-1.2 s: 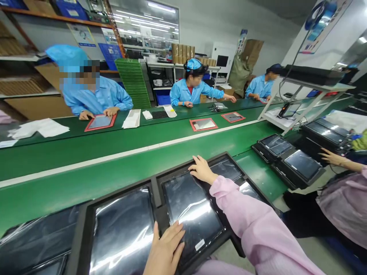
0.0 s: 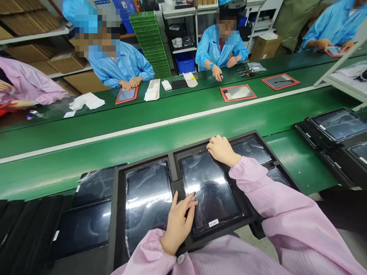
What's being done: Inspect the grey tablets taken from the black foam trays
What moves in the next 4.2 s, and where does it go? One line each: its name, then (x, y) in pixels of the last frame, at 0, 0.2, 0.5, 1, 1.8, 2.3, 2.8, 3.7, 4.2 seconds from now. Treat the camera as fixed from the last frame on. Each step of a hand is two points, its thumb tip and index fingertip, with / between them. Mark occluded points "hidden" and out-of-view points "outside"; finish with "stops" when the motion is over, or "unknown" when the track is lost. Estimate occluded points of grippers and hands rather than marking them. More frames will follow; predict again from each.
grey tablet: (149, 205) (149, 205) (149, 205) (149, 205) (149, 205) (149, 205) (141, 209) (117, 223) outside
grey tablet: (209, 189) (209, 189) (209, 189) (209, 189) (207, 189) (212, 191) (154, 204) (116, 240) outside
clear protective film: (209, 189) (209, 189) (210, 222) (202, 185) (207, 190) (205, 202) (141, 215) hidden hidden
left hand: (191, 205)/(197, 195) (190, 205)/(192, 190) (188, 204)/(189, 197) (182, 192)/(181, 171) (186, 188)/(184, 183) (191, 185)/(187, 182) unknown
right hand: (208, 148)/(208, 150) (209, 150)/(209, 154) (233, 224)/(238, 233) (234, 210)/(222, 212) (222, 227)/(215, 214) (224, 188)/(226, 175) (167, 194)/(172, 195) (130, 250)/(150, 218) outside

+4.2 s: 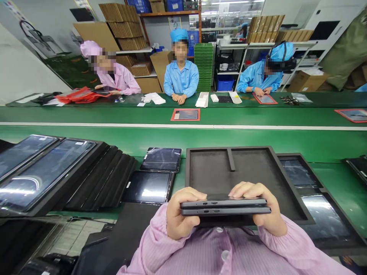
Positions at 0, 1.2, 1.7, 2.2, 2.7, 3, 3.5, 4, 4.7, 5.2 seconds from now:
grey tablet: (224, 204) (223, 186) (222, 187) (219, 185) (219, 184) (218, 184) (219, 185) (219, 182) (229, 194) (228, 181)
grey tablet: (225, 212) (218, 187) (217, 186) (214, 183) (214, 181) (213, 181) (214, 182) (215, 182) (223, 194) (224, 180)
left hand: (197, 218)/(197, 202) (211, 155)/(210, 146) (212, 148)/(211, 143) (210, 148)/(209, 144) (211, 153)/(208, 144) (211, 152)/(208, 143) (212, 156)/(209, 142) (213, 154)/(209, 142) (213, 148)/(220, 140) (209, 138)/(219, 136)
right hand: (259, 224)/(247, 202) (215, 166)/(215, 165) (213, 148)/(211, 144) (212, 148)/(210, 144) (212, 153)/(210, 144) (212, 154)/(210, 144) (212, 155)/(210, 143) (213, 154)/(212, 141) (224, 151)/(218, 138) (220, 143)/(213, 140)

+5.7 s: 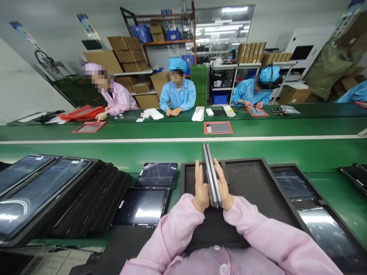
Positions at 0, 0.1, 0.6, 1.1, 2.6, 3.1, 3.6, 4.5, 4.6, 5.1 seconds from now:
grey tablet: (214, 176) (217, 176) (240, 230) (243, 242) hidden (227, 176) (253, 203) (275, 193) (267, 184) (263, 181)
grey tablet: (209, 176) (211, 175) (227, 217) (230, 231) hidden hidden hidden (193, 198) (192, 196) (216, 199)
right hand: (215, 175)/(213, 159) (218, 179)/(217, 162) (229, 178)/(221, 158) (229, 173)/(220, 156) unknown

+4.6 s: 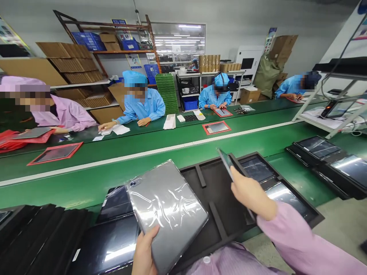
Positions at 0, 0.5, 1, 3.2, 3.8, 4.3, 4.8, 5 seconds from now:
grey tablet: (234, 177) (231, 176) (231, 176) (301, 187) (291, 198) (290, 200) stops
grey tablet: (167, 212) (191, 208) (212, 196) (229, 165) (253, 165) hidden hidden hidden
black foam tray: (210, 202) (210, 202) (210, 202) (287, 169) (278, 177) (264, 176) (240, 175) (240, 175)
left hand: (160, 225)/(158, 221) (178, 234)/(176, 220) (198, 228)/(195, 216) (223, 157)/(218, 155) (221, 176)/(221, 174) (212, 188)/(211, 184) (157, 233)/(159, 222) (161, 241)/(162, 227)
right hand: (233, 184)/(228, 169) (214, 184)/(217, 190) unknown

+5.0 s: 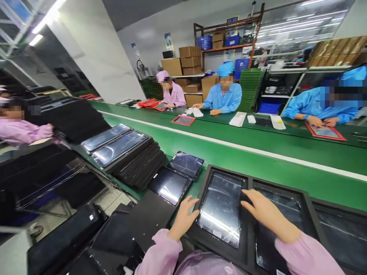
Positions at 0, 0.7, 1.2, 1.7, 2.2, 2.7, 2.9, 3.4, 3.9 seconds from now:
clear protective film: (222, 206) (222, 206) (218, 187) (204, 179) (220, 203) (214, 231) (217, 222) (222, 204) (222, 201)
clear protective film: (281, 229) (281, 229) (281, 229) (281, 229) (281, 229) (281, 229) (281, 229) (281, 229) (278, 236)
left hand: (195, 210)/(199, 200) (203, 239)/(213, 228) (200, 192)/(194, 195) (186, 187)/(184, 194) (200, 233)/(201, 229) (205, 239)/(206, 231) (221, 236)/(220, 221) (239, 198)/(236, 185) (254, 227)/(253, 213)
right hand: (243, 200)/(240, 193) (246, 196)/(246, 188) unknown

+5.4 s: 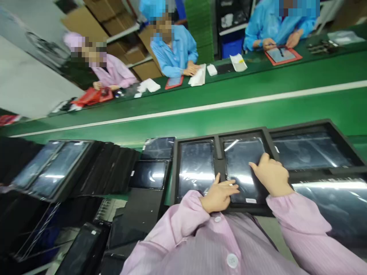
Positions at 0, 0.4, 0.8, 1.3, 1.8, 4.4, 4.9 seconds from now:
grey tablet: (196, 170) (196, 170) (194, 171) (191, 174) (186, 180) (190, 179) (189, 183)
grey tablet: (247, 171) (248, 176) (196, 171) (193, 172) (180, 188) (176, 181) (177, 186)
clear protective film: (247, 171) (248, 176) (196, 171) (193, 172) hidden hidden hidden
left hand: (226, 198)/(241, 196) (203, 186)/(215, 182) (181, 179)/(185, 171) (180, 174)/(178, 165) (171, 199)/(177, 176) unknown
right hand: (255, 162)/(266, 159) (260, 153)/(259, 154) (208, 161)/(208, 162) (200, 161)/(203, 160) (203, 187)/(205, 170) (192, 211)/(192, 185) (192, 218)/(191, 193)

